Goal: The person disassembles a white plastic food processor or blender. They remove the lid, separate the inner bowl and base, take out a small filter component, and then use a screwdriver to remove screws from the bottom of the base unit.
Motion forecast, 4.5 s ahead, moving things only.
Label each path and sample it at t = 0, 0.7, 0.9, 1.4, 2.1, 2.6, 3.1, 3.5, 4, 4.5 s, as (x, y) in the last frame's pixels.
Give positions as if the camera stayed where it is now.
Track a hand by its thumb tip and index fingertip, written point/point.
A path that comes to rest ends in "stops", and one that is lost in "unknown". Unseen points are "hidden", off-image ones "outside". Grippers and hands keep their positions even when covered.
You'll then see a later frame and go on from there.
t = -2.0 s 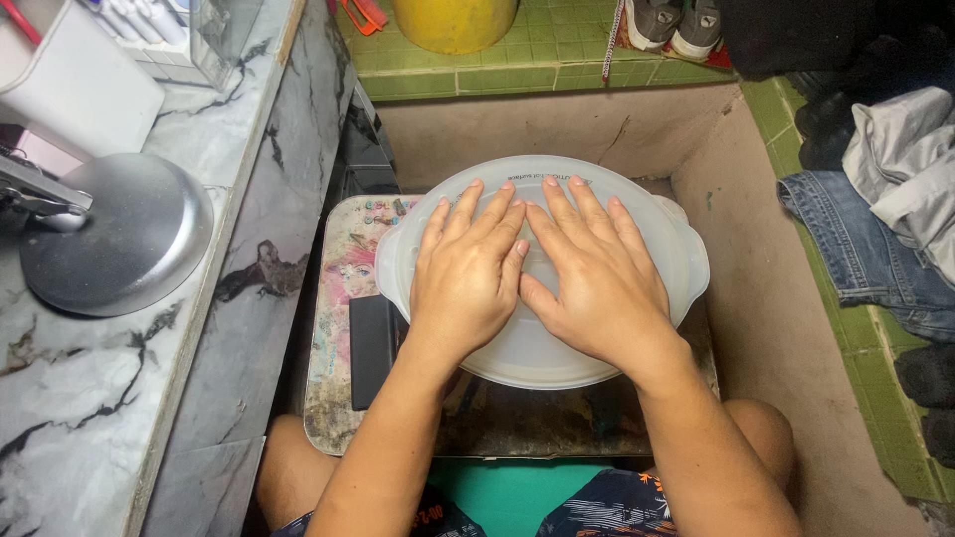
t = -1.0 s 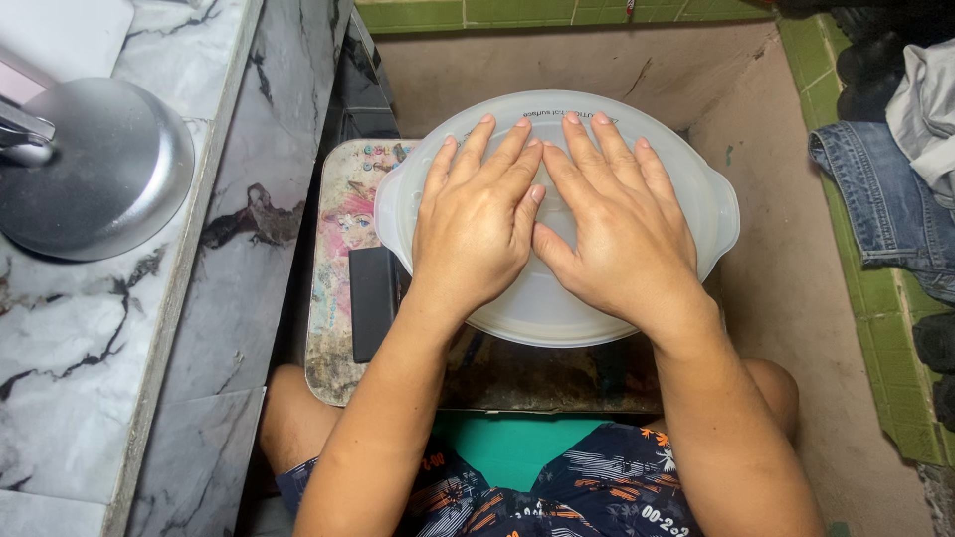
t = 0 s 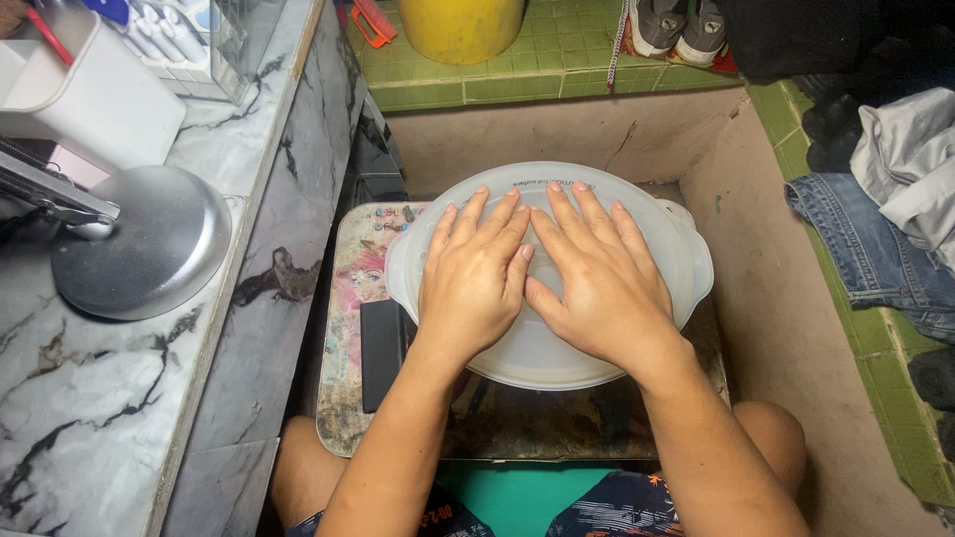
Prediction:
translucent oval steamer lid: (546, 273) (546, 273) (546, 273) (546, 273) (546, 273) (540, 268) (571, 203) (555, 245) (540, 265) (551, 260)
left hand: (528, 248)/(527, 211) (531, 256)/(528, 215) (520, 270)/(516, 224) (467, 294)/(445, 235) (441, 295)/(405, 244) (436, 295)/(391, 241) (401, 287)/(390, 244) (380, 286)/(393, 245) (412, 289)/(394, 246) (422, 286)/(392, 241)
right hand: (526, 283)/(539, 208) (531, 280)/(540, 215) (544, 288)/(555, 214) (597, 289)/(613, 233) (618, 284)/(619, 254) (592, 276)/(597, 237) (644, 212)/(648, 194) (614, 244)/(620, 226) (585, 264)/(588, 241) (683, 243)/(691, 229)

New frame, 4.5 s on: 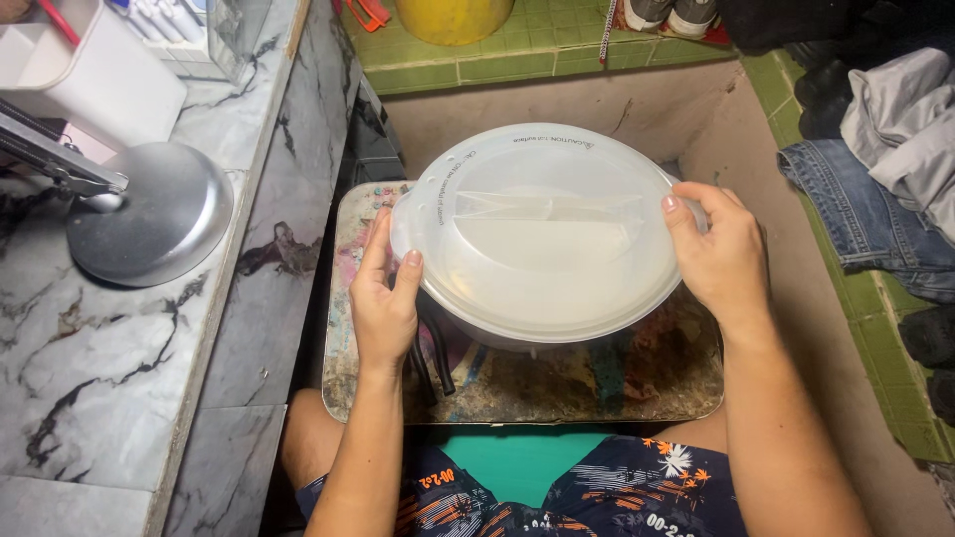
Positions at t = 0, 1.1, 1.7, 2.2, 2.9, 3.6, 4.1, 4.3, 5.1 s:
translucent oval steamer lid: (543, 225) (549, 137) (536, 212) (541, 223) (543, 212) (542, 218) (544, 221) (542, 223) (537, 197)
translucent stacked steamer baskets: (543, 245) (552, 188) (538, 240) (541, 243) (543, 234) (543, 237) (545, 240) (543, 242) (537, 223)
left hand: (418, 250)/(390, 209) (390, 195)/(343, 123) (408, 244)/(385, 197) (456, 305)/(393, 212) (461, 320)/(391, 214) (467, 308)/(396, 210) (426, 257)/(382, 210) (425, 256)/(396, 207) (414, 242)/(388, 190)
right hand: (670, 205)/(679, 193) (726, 104)/(738, 83) (656, 194)/(667, 177) (679, 191)/(673, 172) (685, 195)/(694, 152) (564, 236)/(573, 186) (666, 209)/(696, 176) (673, 218)/(674, 197) (678, 194)/(691, 156)

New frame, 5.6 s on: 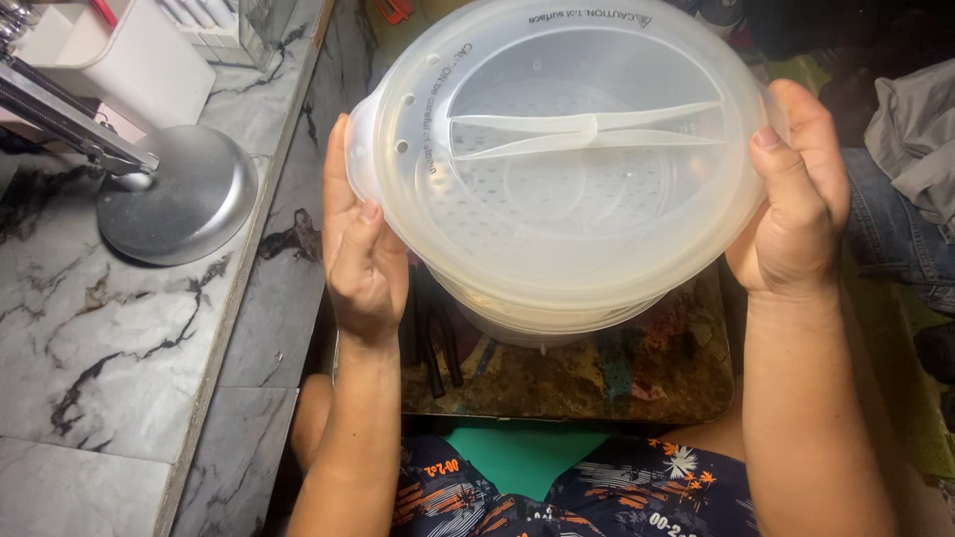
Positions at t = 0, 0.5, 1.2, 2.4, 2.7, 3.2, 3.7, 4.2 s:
translucent oval steamer lid: (575, 146) (514, 140) (248, 229) (60, 370) stops
translucent stacked steamer baskets: (567, 179) (515, 171) (273, 259) (100, 395) stops
clear perforated steamer basket: (549, 268) (549, 268) (549, 268) (549, 268) (549, 268) (558, 245) (558, 242) (529, 184)
left hand: (373, 205)/(345, 118) (256, 231)/(208, 161) outside (412, 345)/(399, 293) (510, 307)/(493, 255) (476, 277)/(430, 227) (460, 272)/(454, 231) (410, 235)/(409, 204)
right hand: (767, 137)/(762, 74) (667, 118)/(666, 41) (299, 165)/(304, 88) (402, 305)/(389, 231) (636, 265)/(652, 221) (654, 278)/(666, 243) (668, 270)/(707, 222) (666, 225)/(685, 160)

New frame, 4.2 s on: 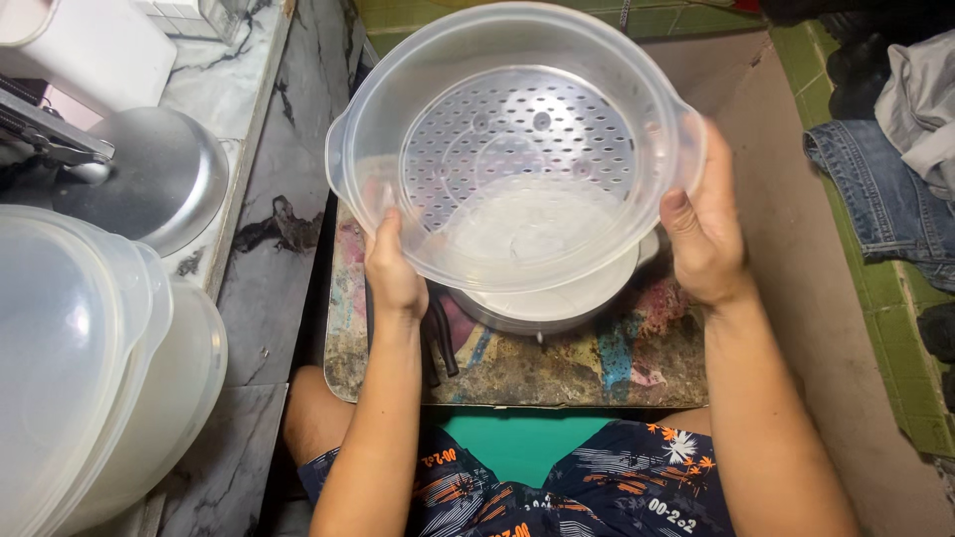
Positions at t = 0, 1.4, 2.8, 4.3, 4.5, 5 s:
clear perforated steamer basket: (515, 149) (440, 125) (437, 169) stops
white oval appliance base: (543, 254) (564, 267) (571, 272) (559, 270) stops
left hand: (389, 211)/(388, 177) (368, 176)/(348, 162) (375, 219)/(360, 207) (370, 216)/(356, 203) (371, 215)/(356, 204) (386, 218)/(322, 193)
right hand: (665, 191)/(685, 118) (566, 347)/(573, 341) (565, 240)/(573, 208) (511, 206)/(522, 173) (508, 206)/(517, 180) (500, 201)/(518, 168)

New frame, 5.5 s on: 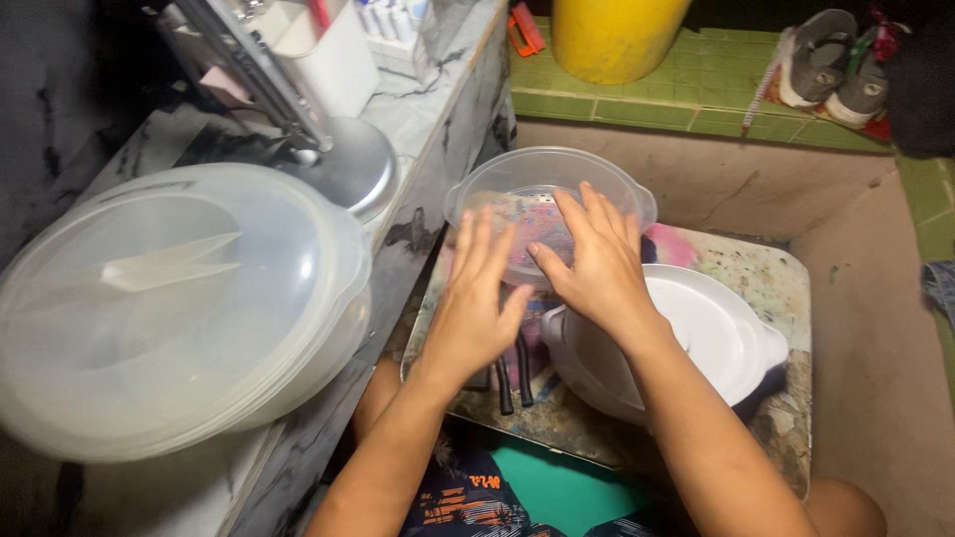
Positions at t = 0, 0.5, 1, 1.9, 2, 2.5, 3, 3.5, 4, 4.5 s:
translucent oval steamer lid: (167, 294) (167, 294) (207, 283) (385, 266) (429, 247) (576, 156) (566, 185) (567, 190) (560, 215) (559, 219)
translucent stacked steamer baskets: (189, 321) (189, 321) (226, 312) (393, 294) (435, 273) (569, 189) (562, 207) (564, 211) (559, 230) (557, 233)
clear perforated steamer basket: (549, 216) (549, 216) (549, 216) (549, 216) (549, 216) (549, 216) (549, 216) (549, 216) (549, 216) (561, 232)
left hand: (525, 290)/(509, 224) (294, 313)/(269, 251) (160, 291)/(112, 246) (159, 313)/(156, 269) (224, 279)/(218, 236) (460, 123)/(450, 112) (471, 158)/(466, 148) (473, 167)/(468, 152) (478, 192)/(469, 184) (483, 210)/(459, 193)
right hand: (537, 253)/(560, 196) (364, 277)/(379, 218) (340, 245)/(342, 196) (539, 190)/(524, 146) (594, 177)/(580, 134) (714, 151)/(714, 120) (681, 180)/(681, 154) (678, 186)/(674, 162) (661, 208)/(657, 203) (658, 218)/(654, 213)

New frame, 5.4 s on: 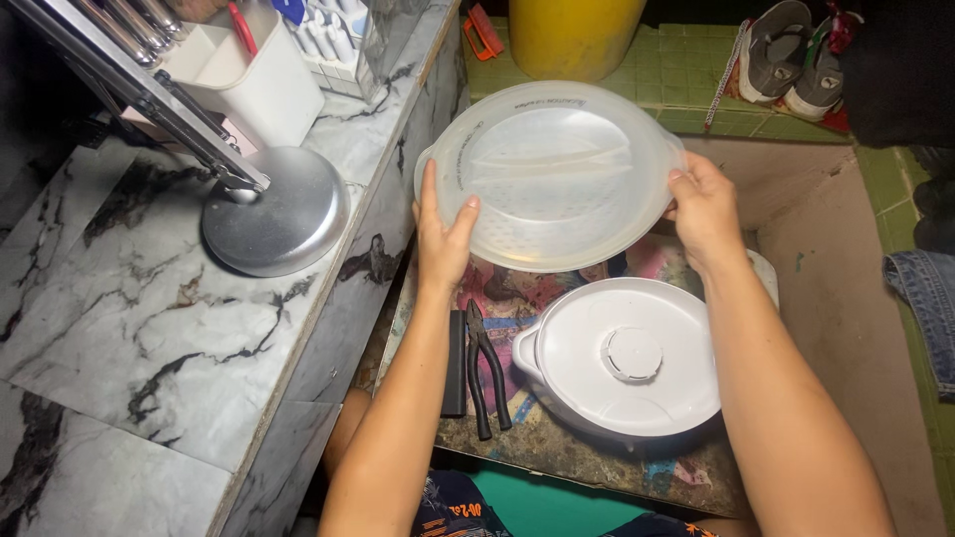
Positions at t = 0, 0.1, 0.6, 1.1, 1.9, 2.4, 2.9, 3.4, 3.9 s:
translucent oval steamer lid: (549, 172) (566, 162) (534, 168) (368, 234) (143, 315) (56, 346) (56, 346) hidden hidden
translucent stacked steamer baskets: (546, 191) (561, 182) (530, 195) (374, 262) (174, 338) (88, 366) (88, 366) hidden hidden
clear perforated steamer basket: (543, 209) (558, 202) (528, 215) (390, 277) (234, 341) (164, 374) stops
white oval appliance base: (633, 355) (633, 355) (633, 355) (633, 355) (633, 355) (633, 355) (633, 355) (631, 353) (610, 339)
left hand: (474, 201)/(428, 160) (492, 199)/(434, 145) (468, 245)/(369, 156) (278, 370)/(155, 289) (178, 449)/(68, 423) (149, 466)/(138, 410) (433, 388)/(434, 348) (553, 342)/(551, 298) (526, 304)/(537, 274)
right hand: (673, 171)/(661, 157) (698, 158)/(685, 142) (708, 154)/(715, 109) (570, 185)/(559, 142) (319, 254)/(310, 193) (231, 318)/(222, 232) (474, 318)/(477, 245) (688, 347)/(694, 312) (648, 351)/(659, 324)

